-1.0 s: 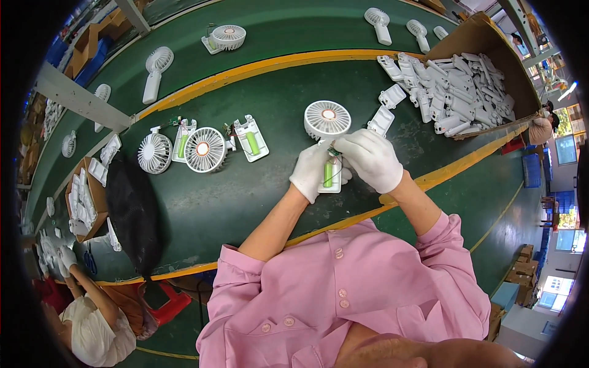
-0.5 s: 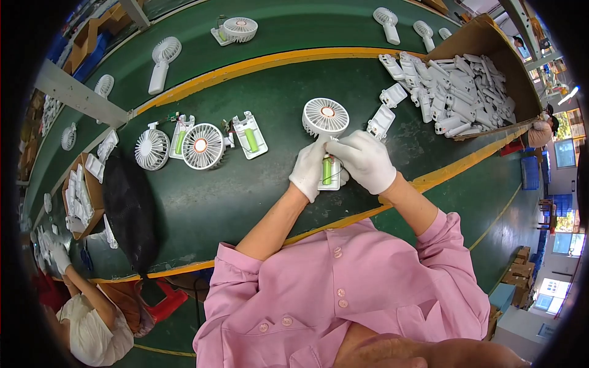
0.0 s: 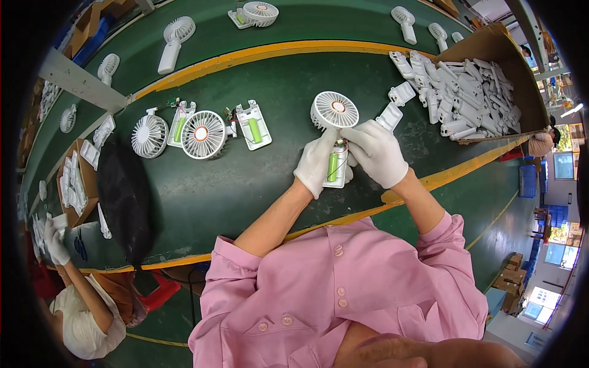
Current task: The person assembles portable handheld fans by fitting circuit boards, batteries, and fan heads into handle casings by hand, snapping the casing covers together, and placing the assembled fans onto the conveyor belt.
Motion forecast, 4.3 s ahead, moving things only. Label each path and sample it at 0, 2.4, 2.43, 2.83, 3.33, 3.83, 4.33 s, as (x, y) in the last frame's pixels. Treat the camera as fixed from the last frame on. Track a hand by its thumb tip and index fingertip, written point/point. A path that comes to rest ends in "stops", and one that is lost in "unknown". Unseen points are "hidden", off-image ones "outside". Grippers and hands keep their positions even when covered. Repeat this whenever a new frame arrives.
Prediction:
white handheld fan with green battery: (335, 125) (325, 123) (326, 122) (322, 120) (324, 118) (322, 116) (328, 118)
white plastic handle cover: (389, 117) (386, 118) (384, 124) (373, 108) (346, 139) (344, 139) (339, 148)
left hand: (331, 126)/(348, 145) (334, 134)/(340, 135) (334, 135)/(340, 135) (330, 130)/(337, 136) (330, 130)/(338, 130) (318, 122)/(340, 122) (316, 125)/(346, 127)
right hand: (352, 145)/(345, 135) (377, 136)/(374, 125) (381, 131)/(378, 120) (377, 114)/(381, 115) (346, 163)/(340, 150) (346, 159)/(353, 118) (337, 165)/(343, 122)

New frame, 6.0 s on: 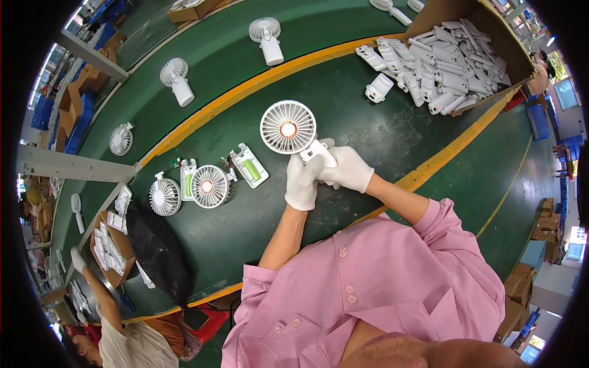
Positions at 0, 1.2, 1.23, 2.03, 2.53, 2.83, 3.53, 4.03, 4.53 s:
white handheld fan with green battery: (296, 138) (315, 23) stops
white handheld fan with green battery: (220, 181) (220, 181) (220, 181) (329, 95) (306, 146) (319, 151) (314, 137) (343, 126) (356, 120)
white plastic handle cover: (319, 155) (324, 38) stops
left hand: (318, 157)/(315, 139) (328, 144)/(324, 130) (328, 144)/(324, 130) (308, 140)/(308, 130) (308, 145)/(301, 125) (307, 150)/(306, 125) (342, 164)/(348, 165) (335, 152)/(336, 144) (336, 155)/(338, 146)
right hand: (315, 172)/(322, 174) (278, 59)/(273, 44) (253, 80)/(246, 67) (337, 108)/(342, 64) (325, 167)/(317, 128) (318, 149)/(313, 113) (314, 123)/(309, 95) (353, 110)/(355, 95) (373, 103)/(357, 94)

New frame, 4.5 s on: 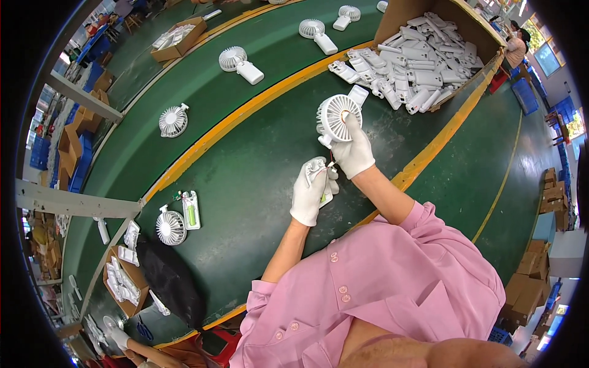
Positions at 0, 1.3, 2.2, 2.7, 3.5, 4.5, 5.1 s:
white handheld fan with green battery: (335, 134) (305, 167) (295, 164) (295, 163) (310, 162) (318, 162) (320, 162)
left hand: (323, 170)/(323, 161) (317, 176)/(324, 180) (304, 173)/(316, 168) (299, 172)/(311, 166) (302, 169)/(322, 170) (310, 168)/(333, 182) (308, 169)/(329, 176)
right hand: (348, 116)/(334, 110) (311, 153)/(312, 136) (312, 186)/(307, 178) (315, 181)/(308, 172) (324, 184)/(312, 177) (337, 177)/(324, 170) (335, 182)/(323, 174)

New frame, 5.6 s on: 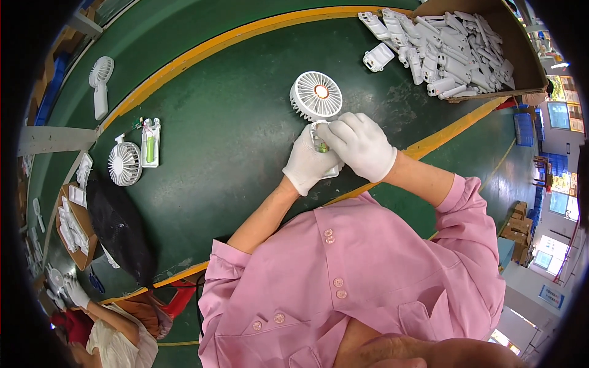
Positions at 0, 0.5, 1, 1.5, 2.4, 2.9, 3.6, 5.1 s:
white handheld fan with green battery: (318, 111) (319, 107) (326, 103) (312, 98) (286, 105) (283, 99) (286, 101) (276, 102)
white plastic handle cover: (378, 57) (378, 57) (378, 57) (378, 57) (372, 58) (331, 82) (315, 115) (311, 129)
left hand: (345, 154)/(337, 136) (338, 147)/(334, 132) (336, 143)/(335, 128) (313, 113)/(333, 114) (305, 120)/(312, 117) (294, 111)/(304, 114) (292, 114)/(301, 111) (296, 118)/(303, 105)
right hand: (338, 148)/(323, 132) (336, 144)/(320, 129) (336, 144)/(321, 130) (329, 133)/(314, 109) (375, 71)/(370, 58) (344, 76)/(346, 72) (322, 138)/(309, 115) (315, 154)/(318, 103)

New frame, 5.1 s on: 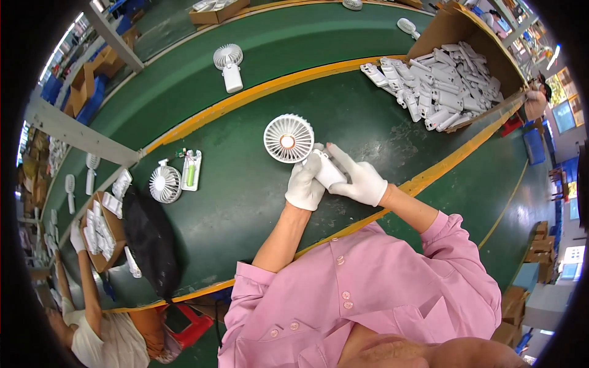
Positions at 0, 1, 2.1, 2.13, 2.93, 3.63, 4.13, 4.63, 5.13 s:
white handheld fan with green battery: (297, 150) (292, 141) (333, 34) stops
white handheld fan with green battery: (173, 180) (173, 180) (173, 180) (173, 180) (201, 160) (319, 126) (323, 136) (331, 134) (312, 134)
white plastic handle cover: (328, 171) (314, 162) (340, 45) stops
left hand: (314, 156)/(319, 147) (314, 158)/(312, 142) (328, 154)/(324, 142) (329, 155)/(325, 143) (340, 172)/(336, 161) (322, 157)/(320, 145) (319, 162)/(314, 158) (332, 171)/(325, 163) (342, 178)/(325, 168)
right hand: (330, 187)/(331, 145) (315, 171)/(317, 176) (284, 54)/(287, 40) (270, 64)/(270, 50) (233, 163)/(224, 154) (322, 148)/(323, 127) (319, 150)/(317, 135) (327, 151)/(325, 136) (329, 145)/(326, 134)

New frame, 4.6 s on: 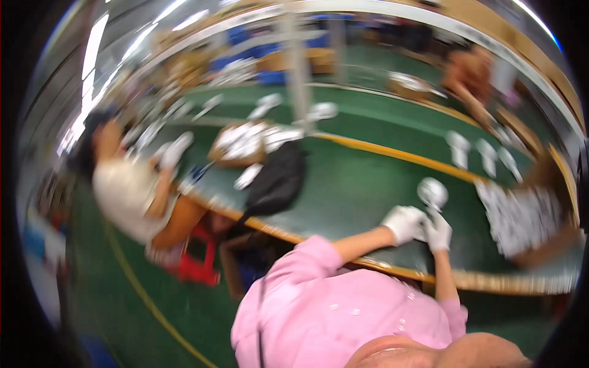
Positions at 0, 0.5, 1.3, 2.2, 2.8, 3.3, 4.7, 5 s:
white handheld fan with green battery: (433, 200) (422, 193) (413, 193) (441, 184) (424, 198) (422, 197) (416, 193) (417, 195)
left hand: (419, 229)/(417, 221) (422, 237)/(414, 227) (413, 235)/(409, 232) (422, 218)/(424, 221) (418, 224)/(421, 220) (418, 216)/(419, 220) (413, 210)/(415, 217) (413, 212)/(415, 219)
right hand: (422, 218)/(426, 209) (426, 212)/(428, 206) (399, 205)/(415, 177) (457, 177)/(445, 168) (429, 192)/(427, 186) (429, 192)/(424, 190) (419, 224)/(416, 217) (421, 224)/(419, 219)

